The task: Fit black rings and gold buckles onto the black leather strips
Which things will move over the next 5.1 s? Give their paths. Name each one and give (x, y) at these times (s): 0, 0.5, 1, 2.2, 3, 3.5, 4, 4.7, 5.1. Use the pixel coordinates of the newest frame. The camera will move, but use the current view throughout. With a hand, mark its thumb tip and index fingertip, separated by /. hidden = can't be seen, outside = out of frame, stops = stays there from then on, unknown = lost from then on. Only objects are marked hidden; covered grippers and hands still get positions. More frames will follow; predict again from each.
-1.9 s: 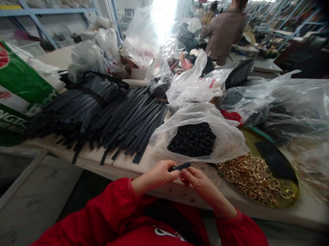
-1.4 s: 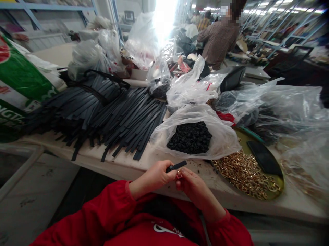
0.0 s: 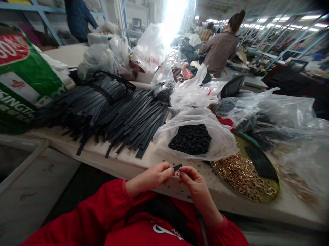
black leather strip: (176, 167) (176, 172) (179, 177) (178, 160) (177, 165) (176, 169) (178, 168) (171, 178) (172, 190)
gold buckle: (177, 174) (179, 171) (174, 179) hidden hidden hidden (173, 164) hidden hidden
small black ring: hidden hidden hidden hidden (183, 163) (180, 168) (178, 169) (174, 179) (172, 189)
left hand: (174, 172)/(172, 179) (174, 174)/(173, 181) (175, 178)/(172, 182) (176, 160)/(175, 165) (177, 165)/(175, 169) (175, 173)/(179, 172) (172, 167)/(172, 165) (174, 180)/(174, 179) (173, 193)/(173, 189)
right hand: (180, 174)/(180, 170) (181, 170)/(183, 170) (180, 175)/(176, 177) (190, 144)/(189, 145) (185, 164)/(185, 168) (182, 168)/(180, 168) (182, 165)/(179, 168) (178, 173)/(181, 179) (175, 185)/(178, 188)

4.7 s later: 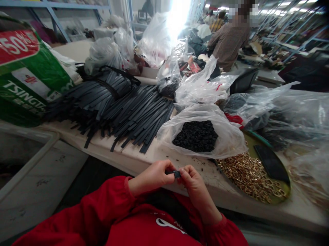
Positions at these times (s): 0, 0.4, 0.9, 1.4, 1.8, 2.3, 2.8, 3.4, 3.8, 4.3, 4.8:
black leather strip: (174, 174) (175, 184) (178, 187) (176, 182) (180, 175) (180, 170) (180, 174) (178, 159) (177, 160) (181, 159) (181, 159)
black leather strip: hidden hidden hidden hidden hidden hidden hidden hidden (133, 134) (158, 173) (161, 170)
small black ring: (177, 175) (175, 184) (178, 188) (177, 182) hidden hidden hidden hidden hidden hidden hidden
left hand: (176, 176)/(177, 175) (176, 188)/(176, 184) (179, 187)/(178, 187) (176, 181)/(178, 181) (180, 175)/(179, 181) (180, 172)/(176, 181) (182, 179)/(177, 190) (147, 138)/(148, 137) (137, 131)/(137, 130) (174, 155)/(178, 152) (178, 156)/(180, 155)
right hand: (181, 169)/(184, 175) (178, 181)/(181, 184) (181, 183)/(183, 187) (178, 181)/(181, 182) (184, 171)/(182, 174) (184, 168)/(181, 168) (184, 175)/(181, 173) (205, 164)/(206, 163) (198, 162)/(198, 158) (189, 141)/(191, 143) (191, 146)/(193, 146)

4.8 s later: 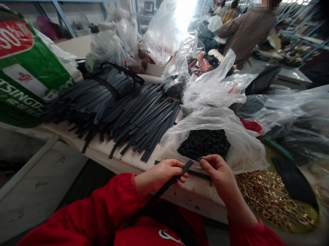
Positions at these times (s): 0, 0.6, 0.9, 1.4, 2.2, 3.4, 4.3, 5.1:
black leather strip: (164, 188) (182, 181) (185, 187) (186, 191) (193, 178) (184, 194) (194, 193) (192, 203)
gold buckle: hidden hidden hidden hidden (233, 174) (200, 191) (188, 194) (184, 203)
small black ring: (200, 161) (193, 183) (190, 187) (187, 191) hidden hidden hidden hidden
left hand: (185, 172)/(187, 170) (182, 184)/(184, 187) (184, 188)/(184, 192) (185, 195)/(184, 202) (188, 180)/(186, 184) (180, 199)/(180, 203) (188, 198)/(184, 198) (185, 205)/(182, 209)
right hand: (201, 159)/(202, 158) (196, 184)/(196, 177) (194, 189)/(194, 186) (190, 196)/(190, 187) (235, 172)/(236, 172) (204, 195)/(204, 187) (194, 194)/(187, 192) (186, 209)/(185, 204)

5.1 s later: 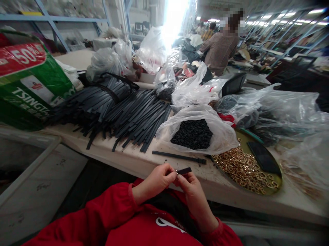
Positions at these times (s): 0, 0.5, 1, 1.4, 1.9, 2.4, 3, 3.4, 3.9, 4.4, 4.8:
black leather strip: (182, 172) (181, 177) (182, 172) (179, 156) (176, 151) (177, 161) (176, 165) (176, 161) (175, 161) (176, 168) (175, 170)
small black ring: hidden hidden hidden hidden (193, 143) (183, 162) (181, 164) (178, 162) (180, 161) (178, 167) (177, 170)
left hand: (177, 173)/(175, 178) (176, 183)/(174, 183) (179, 173)/(173, 172) (178, 157)/(178, 162) (177, 152)/(175, 158) (177, 164)/(176, 169) (175, 167)/(175, 174) (175, 163)/(176, 170) (173, 162)/(171, 170) (172, 170)/(170, 177) (171, 173)/(170, 180)
right hand: (178, 175)/(177, 175) (177, 178)/(179, 181) (176, 174)/(176, 175) (195, 144)/(193, 145) (191, 143)/(191, 146) (186, 162)/(181, 161) (184, 163)/(178, 159) (180, 162)/(173, 164) (182, 160)/(178, 157) (181, 166)/(180, 166) (179, 169)/(179, 170)

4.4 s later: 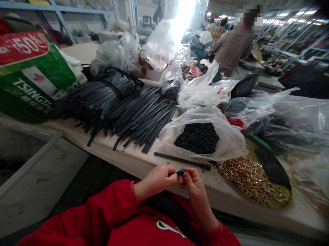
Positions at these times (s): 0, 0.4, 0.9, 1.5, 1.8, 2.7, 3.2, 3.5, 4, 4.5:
black leather strip: (179, 174) (178, 177) (176, 176) (177, 176) (179, 179) (178, 179) (181, 176) (180, 177) (184, 185) (180, 157)
gold buckle: hidden hidden hidden (174, 176) (172, 174) (188, 179) (190, 176) (189, 179) hidden hidden
small black ring: (181, 173) (180, 176) (179, 176) (182, 174) (177, 178) (177, 179) (180, 177) hidden hidden hidden
left hand: (174, 176)/(172, 183) (173, 179)/(172, 186) (173, 177)/(173, 185) (175, 180)/(179, 177) (173, 179)/(175, 173) (178, 182)/(179, 179) (180, 177)/(180, 182) (181, 180)/(176, 188) (187, 190)/(182, 198) (158, 140)/(157, 142)
right hand: (185, 173)/(183, 172) (183, 176)/(182, 176) (181, 176)/(181, 179) (182, 175)/(181, 174) (185, 178)/(180, 178) (180, 177)/(182, 177) (184, 174)/(183, 177) (182, 177)/(180, 179) (186, 185)/(181, 184) (207, 161)/(207, 160)

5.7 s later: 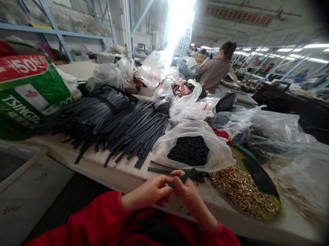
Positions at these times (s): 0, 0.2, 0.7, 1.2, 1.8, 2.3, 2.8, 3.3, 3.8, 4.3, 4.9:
black leather strip: (181, 178) (165, 177) (162, 176) (174, 178) (175, 187) (174, 190) (167, 200) (175, 192) (185, 195) (175, 196) (176, 198)
small black ring: hidden hidden hidden (185, 171) (177, 187) (177, 189) hidden hidden hidden hidden hidden
left hand: (169, 191)/(172, 189) (168, 178)/(172, 177) (168, 173)/(171, 173) (172, 184)/(174, 189) (172, 187)/(171, 198) (172, 192)/(170, 201) (162, 196)/(158, 203) (174, 199)/(172, 199) (173, 218)/(168, 230) (142, 213)/(136, 226) (170, 204)/(167, 217)
right hand: (180, 173)/(177, 174) (192, 157)/(191, 156) (195, 157)/(195, 159) (187, 172)/(185, 166) (180, 185)/(179, 181) (177, 190)/(177, 188) (174, 212)/(175, 208) (177, 204)/(172, 214) (168, 214)/(171, 208) (180, 191)/(180, 190) (190, 191)/(182, 191)

